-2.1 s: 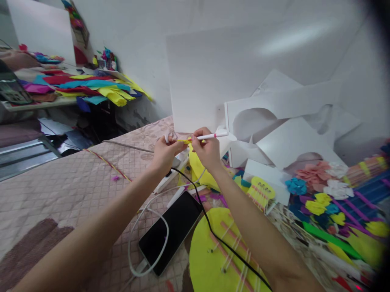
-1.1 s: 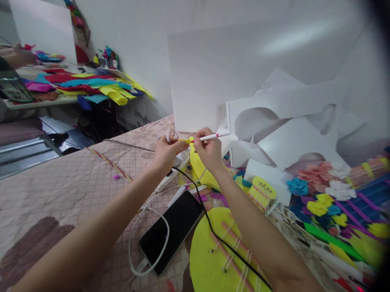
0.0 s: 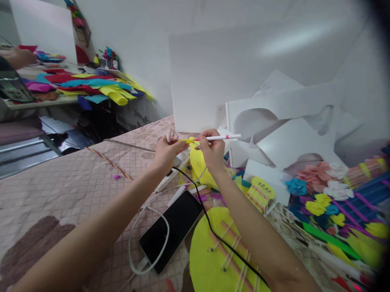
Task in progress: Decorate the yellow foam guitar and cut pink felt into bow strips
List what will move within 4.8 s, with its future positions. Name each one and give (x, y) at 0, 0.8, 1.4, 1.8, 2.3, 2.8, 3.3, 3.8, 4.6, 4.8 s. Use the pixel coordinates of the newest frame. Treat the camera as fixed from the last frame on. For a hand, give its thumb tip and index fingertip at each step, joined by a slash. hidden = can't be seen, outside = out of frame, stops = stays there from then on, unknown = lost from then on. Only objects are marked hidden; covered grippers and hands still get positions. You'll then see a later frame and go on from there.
white marker with pink trim: (218, 138) (254, 163) (299, 208) (322, 241) outside (316, 268) (309, 242) stops
white marker cap: (168, 137) (205, 169) (254, 212) (312, 272) outside hidden hidden hidden hidden hidden
left hand: (186, 143)/(174, 141) (175, 133)/(170, 138) (265, 219)/(267, 223) outside outside (316, 251)/(287, 239) (313, 268)/(302, 258) (269, 276)/(258, 264) outside outside
right hand: (201, 136)/(201, 139) (233, 158)/(234, 160) (331, 218)/(318, 225) outside outside outside outside outside outside outside

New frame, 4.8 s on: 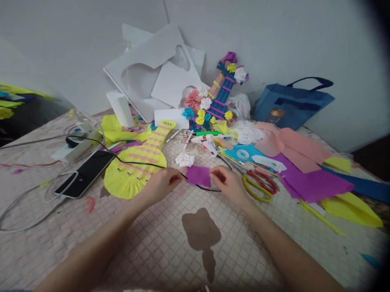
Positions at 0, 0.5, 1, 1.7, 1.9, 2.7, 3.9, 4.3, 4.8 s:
small purple sheet: (199, 176) (197, 175) (200, 174) (199, 179) (200, 177) (210, 187) (204, 191) stops
small pink felt circle: hidden hidden hidden hidden hidden hidden (182, 173) (150, 179) (113, 185)
left hand: (178, 180)/(182, 183) (187, 182)/(187, 189) (197, 172)/(196, 171) (202, 181)/(199, 176) (196, 173)/(191, 177) (197, 183)/(193, 192) (185, 172)/(183, 175) (130, 180)/(128, 182) (113, 185)/(111, 188)
right hand: (213, 176)/(211, 175) (210, 180)/(206, 181) (210, 173)/(209, 172) (208, 179)/(208, 170) (206, 181)/(208, 174) (215, 186)/(219, 186) (195, 171)/(195, 170) (189, 173)/(186, 174) (191, 174)/(189, 174)

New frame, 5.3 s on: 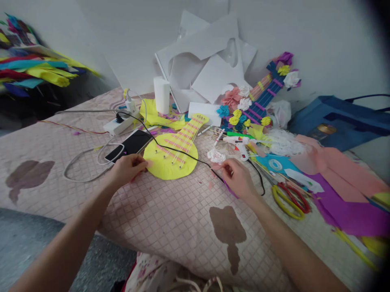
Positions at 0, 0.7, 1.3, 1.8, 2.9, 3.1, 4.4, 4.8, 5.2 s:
white hot glue gun: (239, 144) (239, 144) (239, 144) (247, 140) (222, 156) (220, 158) (214, 155) (204, 151) (199, 162)
small pink felt circle: (149, 164) (151, 169) (151, 168) (148, 171) (148, 169) (144, 165) (154, 165) (158, 155) (161, 170)
small pink felt circle: (215, 166) (166, 179) (182, 190) stops
left hand: (150, 164)/(146, 167) (151, 170)/(146, 173) (153, 169)/(147, 173) (149, 170)/(144, 174) (148, 169)/(145, 172) (146, 164)/(142, 169) (155, 165)/(150, 170) (158, 156)/(154, 159) (161, 170)/(158, 172)
right hand: (224, 170)/(222, 170) (179, 191)/(176, 190) (253, 160)/(256, 158) (245, 147)/(249, 150) (220, 171)/(216, 167) (217, 173)/(213, 169) (211, 169)/(209, 165) (202, 166)/(202, 163) (198, 176)/(200, 175)

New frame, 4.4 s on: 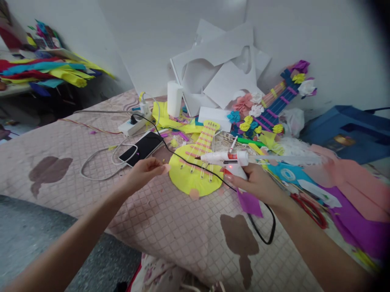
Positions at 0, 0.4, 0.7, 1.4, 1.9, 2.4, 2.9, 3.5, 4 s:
white hot glue gun: (228, 161) (217, 156) (212, 167) (195, 169) (189, 168) (189, 169) (197, 167) (206, 169) (214, 172)
small pink felt circle: (167, 168) (170, 157) (173, 173) (170, 169) (167, 169) (168, 169) (173, 170) stops
left hand: (168, 168)/(163, 172) (170, 158)/(166, 161) (172, 172)/(169, 174) (169, 168)/(166, 169) (167, 168)/(164, 169) (168, 168)/(165, 169) (171, 169)/(168, 169) (173, 168)/(168, 163) (175, 169)/(169, 164)
right hand: (226, 175)/(222, 171) (217, 171)/(215, 168) (212, 182)/(213, 181) (199, 182)/(196, 178) (191, 178)/(194, 180) (193, 179)/(194, 180) (201, 179)/(200, 179) (208, 183)/(207, 182) (215, 186)/(212, 185)

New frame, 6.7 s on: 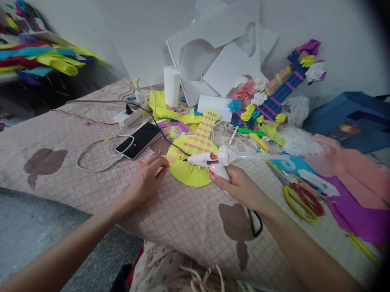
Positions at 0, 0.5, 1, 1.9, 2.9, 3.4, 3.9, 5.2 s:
white hot glue gun: (211, 161) (214, 160) (214, 159) (215, 160) (210, 162) (193, 161) (191, 160) (288, 170)
left hand: (167, 167)/(170, 169) (170, 166)/(173, 166) (172, 164)/(171, 166) (172, 169)/(174, 169) (167, 173)/(170, 176) (162, 174)/(165, 178) (164, 174)/(167, 181) (220, 155)/(221, 150)
right hand: (211, 175)/(216, 181) (212, 174)/(218, 180) (213, 175)/(220, 181) (214, 175)/(222, 181) (209, 175)/(213, 179) (196, 173)/(192, 170) (193, 171)/(191, 169) (290, 166)/(282, 167)

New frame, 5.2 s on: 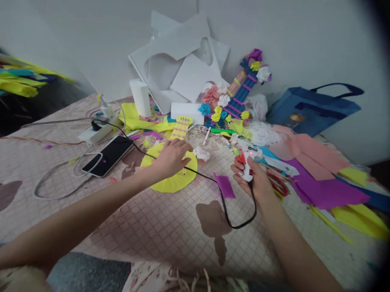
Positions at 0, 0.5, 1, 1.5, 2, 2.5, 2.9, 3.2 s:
white hot glue gun: (246, 162) (251, 163) (242, 166) (217, 163) (213, 166) (215, 165) (214, 166) (218, 164)
white paper flower: (202, 153) (206, 152) (167, 148) (171, 154) (170, 154) (169, 155) (170, 157) (151, 152)
left hand: (189, 158)/(190, 154) (208, 158)/(205, 143) (162, 137)/(176, 138) (167, 146)/(181, 145) (167, 147)/(181, 147) (166, 147)/(180, 147) (168, 151)/(180, 153) (151, 157)/(157, 145)
right hand: (246, 158)/(241, 161) (251, 159)/(247, 163) (241, 162)/(237, 165) (211, 178)/(213, 189) (207, 181)/(204, 181) (209, 181)/(215, 193) (208, 180)/(207, 187) (212, 177)/(212, 188)

